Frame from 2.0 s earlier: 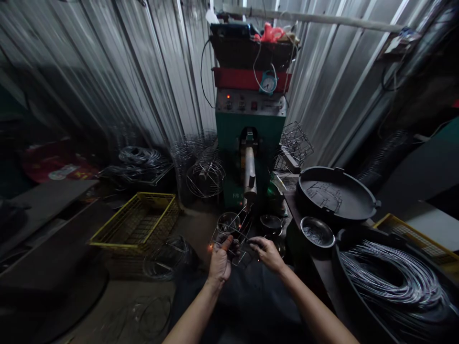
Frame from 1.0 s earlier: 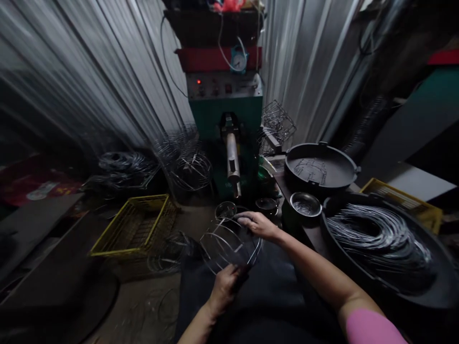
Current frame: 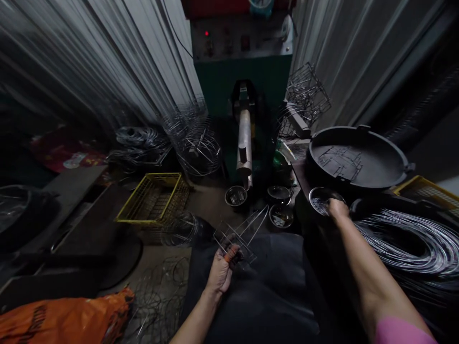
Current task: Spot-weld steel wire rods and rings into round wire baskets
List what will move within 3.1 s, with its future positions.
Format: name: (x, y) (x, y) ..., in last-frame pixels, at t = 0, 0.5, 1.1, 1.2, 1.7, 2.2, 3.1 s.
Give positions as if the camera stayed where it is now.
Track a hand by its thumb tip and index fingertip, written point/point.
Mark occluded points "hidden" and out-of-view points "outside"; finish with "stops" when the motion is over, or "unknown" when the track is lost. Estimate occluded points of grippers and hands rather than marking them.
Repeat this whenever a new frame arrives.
round welded wire basket: (240, 239) (231, 234) (234, 236) (233, 234) (236, 226) (232, 216) (229, 216)
left hand: (237, 248)/(234, 238) (225, 247)/(222, 239) (227, 251)/(226, 243) (228, 250)/(226, 242) (228, 238)/(226, 234) (227, 223)/(225, 219) (225, 216)/(223, 214)
right hand: (325, 204)/(328, 202) (287, 249)/(284, 250) (253, 217)/(256, 222) (255, 217)/(256, 222) (255, 209)/(255, 214) (252, 197)/(252, 201) (246, 228)/(243, 225)

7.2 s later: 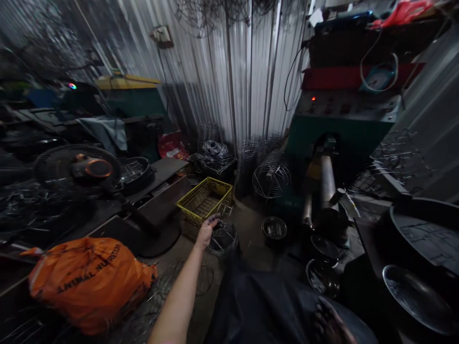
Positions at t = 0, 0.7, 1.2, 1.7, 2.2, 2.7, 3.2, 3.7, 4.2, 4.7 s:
curved wire rod grid: (223, 213) (309, 304) (313, 324) (324, 329) (321, 332) (296, 291) (289, 289) (296, 289) (290, 283) (288, 272)
steel wire rings: hidden hidden hidden hidden hidden (416, 331) (319, 300) (311, 311) (310, 287) (312, 281)
left hand: (219, 219)/(220, 214) (265, 265)/(266, 260) outside/(314, 321) outside/(321, 314) outside/(317, 313) (296, 264)/(300, 265) (298, 277)/(291, 259) (307, 296)/(295, 265) (302, 294)/(292, 263) (296, 275)/(289, 251)
right hand: (334, 313)/(326, 304) (345, 309)/(335, 295) outside outside outside outside (349, 304)/(340, 298) (317, 304)/(313, 303) (338, 285)/(332, 280) (334, 271)/(329, 268)

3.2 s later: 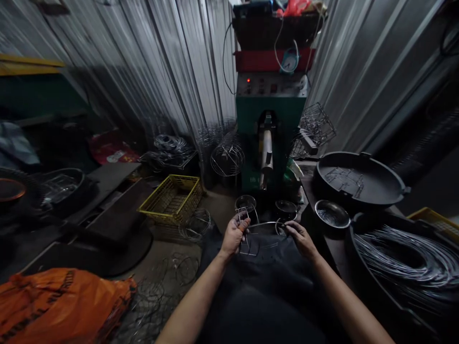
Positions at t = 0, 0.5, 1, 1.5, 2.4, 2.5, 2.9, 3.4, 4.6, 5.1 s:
curved wire rod grid: (247, 230) (251, 229) (248, 227) (246, 221) (254, 199) stops
steel wire rings: (268, 230) (263, 238) (263, 225) (264, 221) (269, 200) (269, 200) (271, 197) stops
left hand: (251, 219)/(248, 212) (257, 229)/(251, 215) (255, 230)/(249, 215) (251, 220)/(247, 208) (259, 200)/(255, 191) (260, 199)/(256, 190) (260, 197)/(257, 188) (260, 195)/(256, 188) (258, 191)/(257, 188) (258, 189)/(256, 187)
right hand: (287, 226)/(283, 226) (266, 233)/(265, 234) (279, 217)/(277, 217) (277, 209)/(275, 209) (278, 193)/(275, 193) (279, 192)/(276, 192) (280, 190)/(277, 191) (279, 189)/(277, 190) (282, 198)/(279, 197) (281, 195)/(278, 194)

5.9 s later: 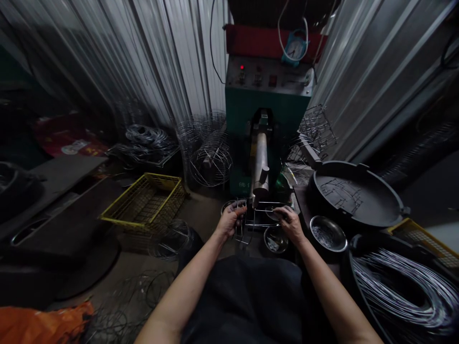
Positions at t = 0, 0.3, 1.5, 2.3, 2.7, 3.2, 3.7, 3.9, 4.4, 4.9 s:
curved wire rod grid: (242, 222) (242, 221) (241, 222) (242, 220) (241, 219) (235, 249) (222, 265) (238, 245) (242, 221) (241, 218)
steel wire rings: (263, 214) (263, 214) (264, 215) (262, 214) (262, 214) (262, 250) (254, 263) (259, 243) (261, 216) (261, 213)
left hand: (248, 208)/(246, 201) (248, 207)/(246, 201) (247, 208)/(246, 202) (247, 206)/(246, 201) (248, 206)/(246, 200) (231, 237)/(235, 224) (221, 253)/(226, 236) (242, 239)/(241, 226) (246, 216)/(244, 206) (246, 215)/(244, 206)
right hand: (276, 213)/(272, 212) (276, 212)/(272, 212) (275, 215)/(272, 214) (275, 212)/(272, 212) (274, 212)/(271, 212) (300, 252)/(292, 248) (293, 267)/(287, 265) (273, 236)/(272, 236) (273, 207)/(274, 209) (272, 206)/(275, 209)

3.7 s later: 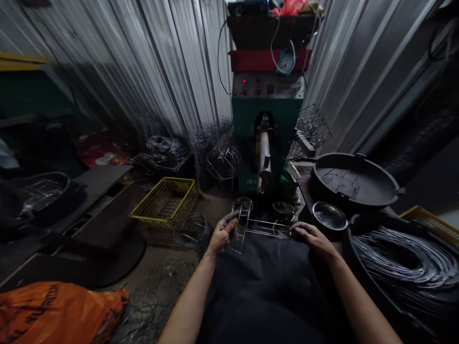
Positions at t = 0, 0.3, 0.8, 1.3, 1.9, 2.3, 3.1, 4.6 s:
curved wire rod grid: (240, 230) (250, 218) (252, 202) (251, 200) (247, 223) (243, 241) (253, 243) (257, 222)
steel wire rings: (264, 228) (267, 217) (268, 198) (268, 196) (271, 206) (266, 225) (271, 229) (273, 209)
left hand: (238, 220)/(240, 212) (253, 212)/(252, 205) (255, 197)/(253, 191) (255, 197)/(253, 192) unknown
right hand: (294, 229)/(290, 231) (278, 211)/(278, 213) (277, 190)/(278, 193) (276, 189)/(279, 192) (293, 205)/(292, 205) (309, 243)/(301, 244) (287, 212)/(288, 212) (280, 201)/(281, 205)

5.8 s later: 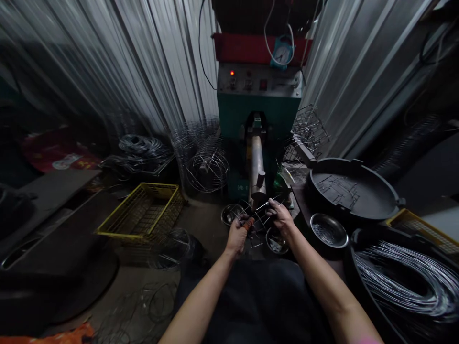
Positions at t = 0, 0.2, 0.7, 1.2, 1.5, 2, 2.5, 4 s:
curved wire rod grid: (249, 226) (249, 226) (249, 224) (246, 224) (246, 222) (246, 221) (245, 220) (246, 247)
steel wire rings: (263, 211) (264, 211) (265, 211) (262, 210) (260, 210) (260, 211) (260, 210) (261, 225)
left hand: (254, 218)/(249, 218) (254, 218)/(248, 218) (254, 218)/(247, 218) (248, 215)/(243, 217) (248, 213)/(243, 216) (248, 209)/(242, 214) (248, 211)/(244, 213) (249, 240)/(243, 234)
right hand: (269, 199)/(272, 203) (273, 198)/(273, 202) (273, 203)/(271, 200) (267, 200)/(266, 199) stops

